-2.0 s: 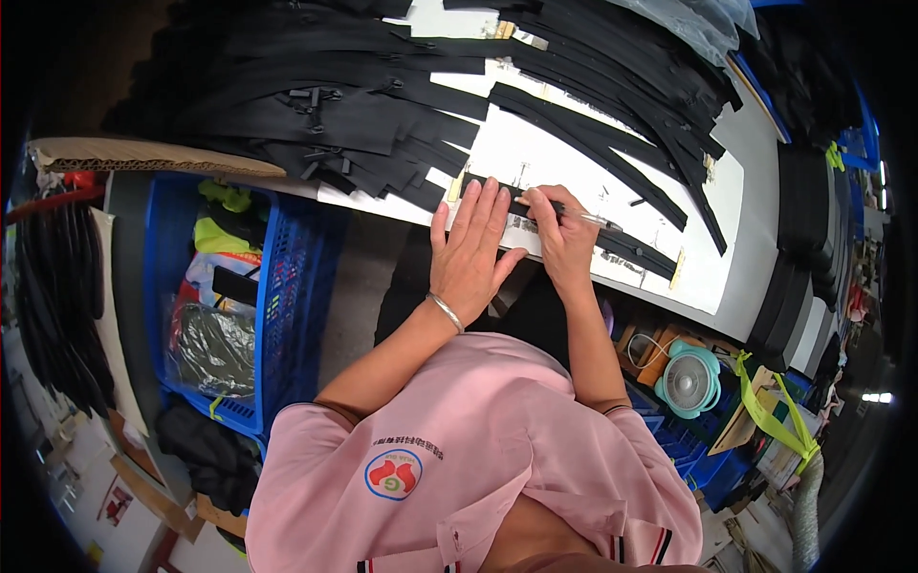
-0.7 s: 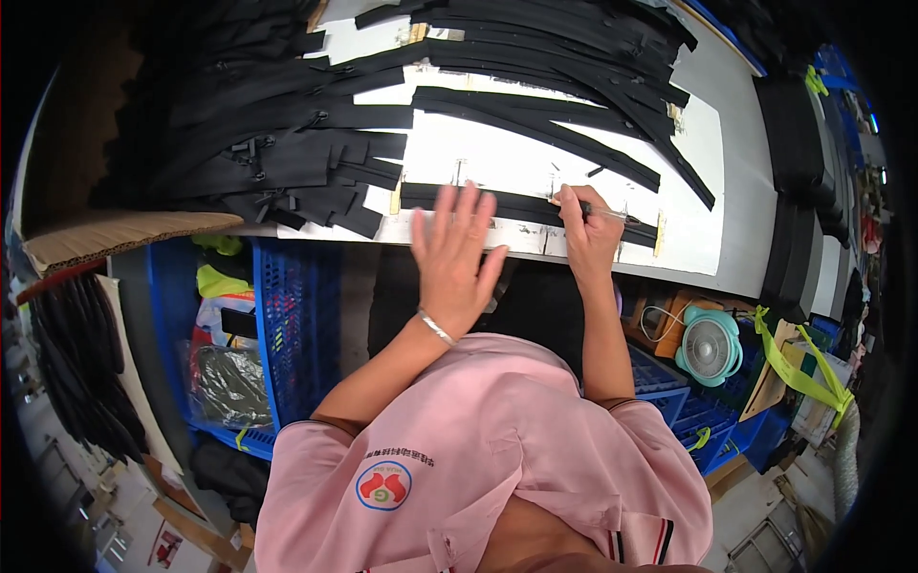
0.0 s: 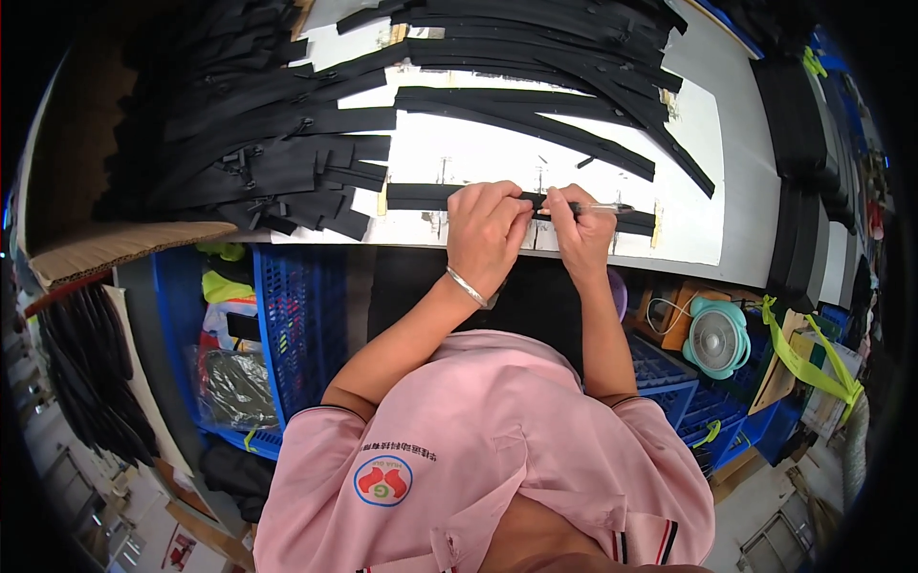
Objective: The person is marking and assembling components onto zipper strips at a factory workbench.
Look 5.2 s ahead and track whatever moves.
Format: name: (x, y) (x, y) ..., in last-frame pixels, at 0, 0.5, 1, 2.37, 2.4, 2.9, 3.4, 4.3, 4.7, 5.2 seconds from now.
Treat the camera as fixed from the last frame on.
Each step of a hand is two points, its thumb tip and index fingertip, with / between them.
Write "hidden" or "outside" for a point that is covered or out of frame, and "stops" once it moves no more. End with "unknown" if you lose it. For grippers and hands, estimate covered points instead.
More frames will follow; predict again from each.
clear marking pen: (585, 208) (613, 223) (661, 223) (676, 240) (671, 236) (667, 218) (663, 199) (635, 249) (631, 251) (634, 267)
black zipper strip: (525, 203) (525, 203) (525, 203) (524, 142) (517, 131) (531, 125) stops
black zipper strip: hidden hidden hidden hidden hidden hidden (402, 122) (530, 164) (523, 167) (506, 195)
left hand: (525, 214)/(524, 209) (522, 215)/(523, 209) (585, 219)/(587, 212) (597, 189)/(602, 155) (595, 183)/(600, 150) (368, 118)/(367, 93) (484, 147)/(485, 144) (558, 209)/(556, 175) (488, 194)/(468, 161) (453, 215)/(427, 181)
right hand: (552, 190)/(550, 203) (572, 205)/(567, 217) (634, 199)/(623, 206) (653, 210)/(636, 219) (652, 210)/(636, 220) (648, 196)/(634, 208) (648, 179)/(635, 183) (635, 218)/(647, 203) (631, 219)/(643, 203) (617, 220)/(624, 197)

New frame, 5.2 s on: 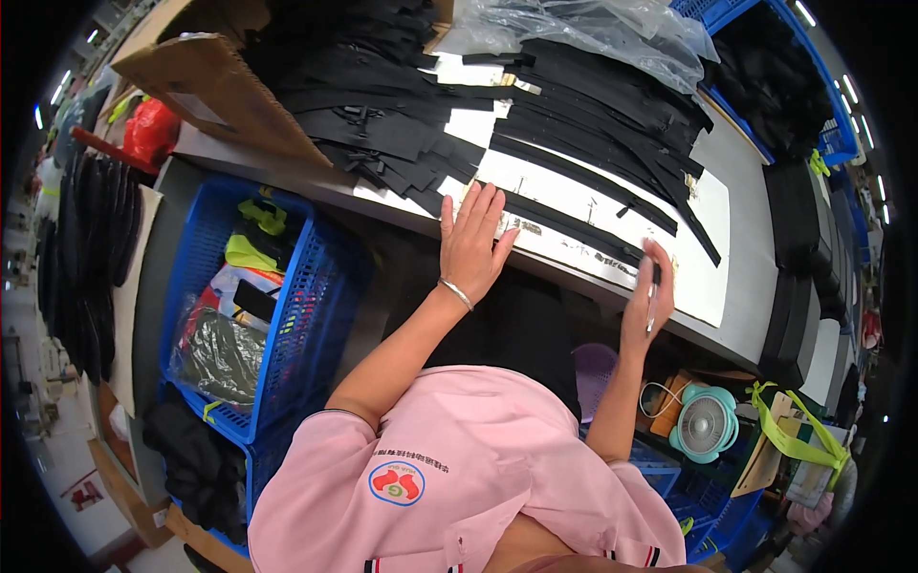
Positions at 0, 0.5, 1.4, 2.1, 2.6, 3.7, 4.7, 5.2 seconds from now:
clear marking pen: (651, 304) (568, 209) (556, 213) (626, 233) (619, 235) (682, 273) (667, 271) (695, 286)
right hand: (642, 261)/(650, 243) (533, 196)/(529, 201) (523, 206)/(521, 212) (600, 219)/(596, 228) (597, 220)/(593, 230) (662, 254)/(652, 258) (646, 259)/(640, 268) (678, 269)/(669, 270)

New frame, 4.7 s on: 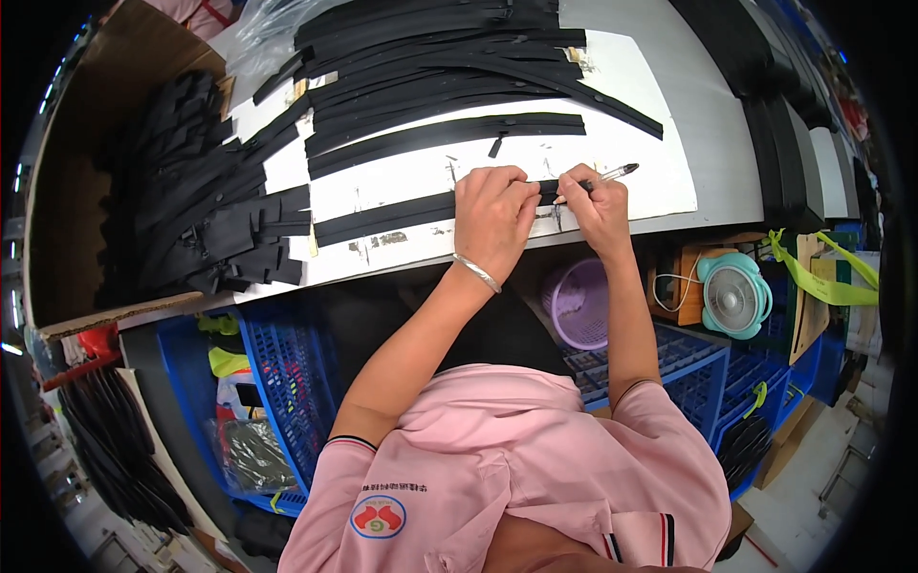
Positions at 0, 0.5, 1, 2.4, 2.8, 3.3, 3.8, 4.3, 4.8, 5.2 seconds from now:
clear marking pen: (597, 180) (641, 181) (635, 173) (634, 179) (538, 278) (609, 253) (619, 251) (587, 226) (428, 184) (418, 190)
black zipper strip: (448, 206) (449, 187) (448, 138) stops
black zipper strip: hidden hidden hidden (334, 207) (385, 215) (443, 195) (449, 203) (424, 210) stops
black zipper strip: hidden hidden hidden (258, 205) (328, 197) (268, 197) stops
left hand: (533, 199)/(534, 190) (520, 211)/(512, 174) (358, 186)/(359, 163) (416, 212)/(421, 180) (505, 222)/(487, 177) (430, 244)/(400, 200) (413, 259)/(379, 221) (402, 258)/(364, 221) stops
right hand: (562, 181)/(562, 192) (610, 169)/(601, 176) (606, 161)/(595, 170) (598, 159)/(587, 156) (528, 228)/(526, 200) (593, 207)/(592, 185) (603, 204)/(600, 181) (537, 187)/(531, 166) (381, 194)/(384, 194) (377, 202)/(384, 198)

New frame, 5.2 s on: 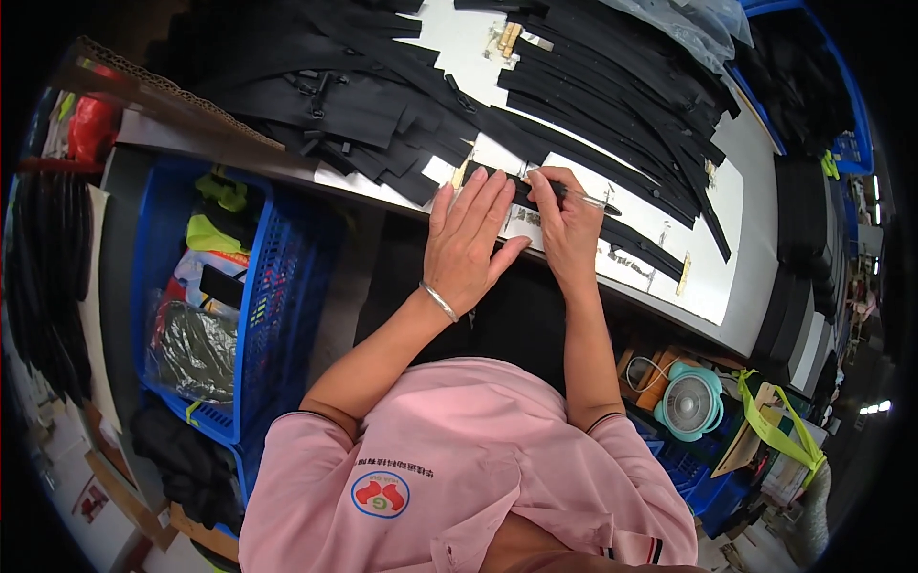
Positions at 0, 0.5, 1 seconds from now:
clear marking pen: (574, 193) (569, 198) (612, 213)
right hand: (535, 178)/(534, 177) (529, 190)/(526, 198) (573, 196)/(562, 203)

